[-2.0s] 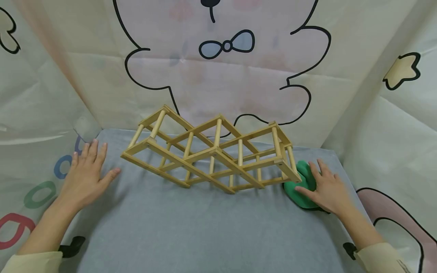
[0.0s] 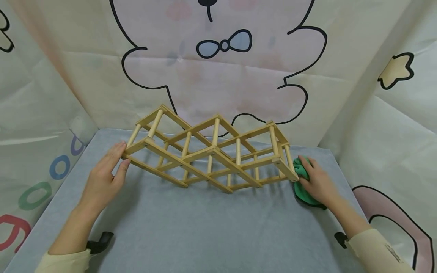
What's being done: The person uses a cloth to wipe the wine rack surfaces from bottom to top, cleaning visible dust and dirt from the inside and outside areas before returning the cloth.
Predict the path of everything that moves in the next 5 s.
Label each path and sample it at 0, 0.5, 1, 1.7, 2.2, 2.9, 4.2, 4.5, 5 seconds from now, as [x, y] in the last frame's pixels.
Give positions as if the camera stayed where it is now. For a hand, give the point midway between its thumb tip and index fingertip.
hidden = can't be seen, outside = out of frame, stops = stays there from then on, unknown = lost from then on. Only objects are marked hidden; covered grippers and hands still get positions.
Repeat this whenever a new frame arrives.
green cloth with black edging: [305, 184] [317, 176] [324, 177] [318, 183] [306, 190] [267, 203] [249, 203] [243, 203] [227, 194]
left hand: [129, 153] [127, 154] [127, 156] [127, 161] stops
right hand: [303, 167] [319, 163] [328, 163] [327, 169] [312, 182] [260, 202] [231, 205] [223, 203] [209, 196]

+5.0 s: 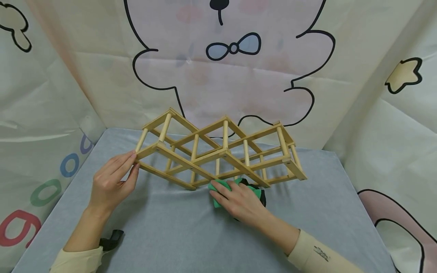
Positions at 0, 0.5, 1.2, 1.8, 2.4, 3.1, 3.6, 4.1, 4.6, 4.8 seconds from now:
green cloth with black edging: [234, 194] [225, 195] [212, 195] [207, 195] [186, 193] [190, 186] [204, 184] [219, 189] [233, 195] [236, 196]
right hand: [217, 196] [209, 195] [195, 194] [189, 200] [168, 197] [174, 186] [189, 185] [204, 190] [219, 195] [221, 195]

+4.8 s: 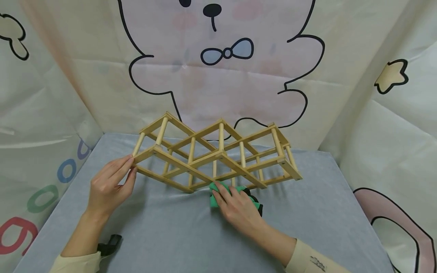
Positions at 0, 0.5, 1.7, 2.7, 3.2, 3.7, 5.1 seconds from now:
green cloth with black edging: [233, 197] [242, 191] [261, 196] [284, 203] [296, 201] [302, 196] [274, 185]
right hand: [218, 196] [230, 192] [250, 192] [277, 199] [288, 197] [299, 192] [274, 178]

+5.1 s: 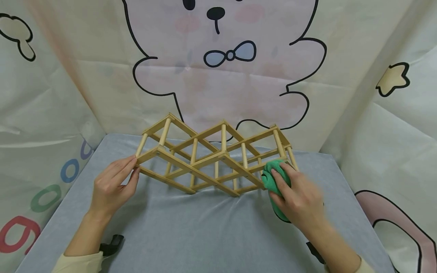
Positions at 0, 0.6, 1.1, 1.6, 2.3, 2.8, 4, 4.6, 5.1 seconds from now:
green cloth with black edging: [277, 186] [265, 191] [255, 194] [244, 184] [226, 175] [211, 178] [165, 163] [171, 167] [190, 179]
right hand: [276, 179] [259, 185] [249, 193] [237, 183] [219, 173] [204, 177] [154, 165] [158, 171] [176, 184]

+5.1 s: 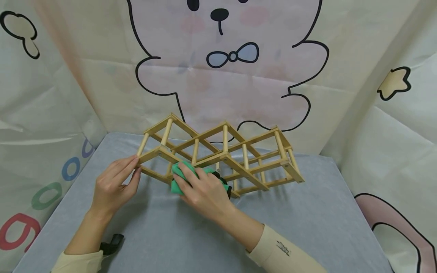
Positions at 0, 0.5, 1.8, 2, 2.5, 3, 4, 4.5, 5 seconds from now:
green cloth with black edging: [191, 179] [204, 186] [226, 176] [227, 176] [241, 186] [251, 191] [271, 187] [281, 184] [284, 186]
right hand: [177, 184] [191, 190] [219, 173] [220, 175] [233, 183] [242, 191] [265, 182] [278, 178] [283, 181]

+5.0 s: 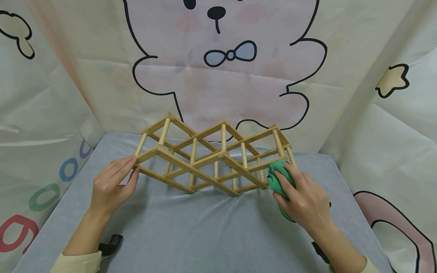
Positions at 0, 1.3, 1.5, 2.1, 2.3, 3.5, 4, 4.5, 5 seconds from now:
green cloth with black edging: [283, 184] [325, 182] [320, 172] [301, 154] [297, 149] [298, 153] [294, 146] [284, 126] [250, 130]
right hand: [281, 180] [324, 168] [319, 160] [300, 146] [295, 142] [293, 147] [290, 137] [282, 112] [246, 119]

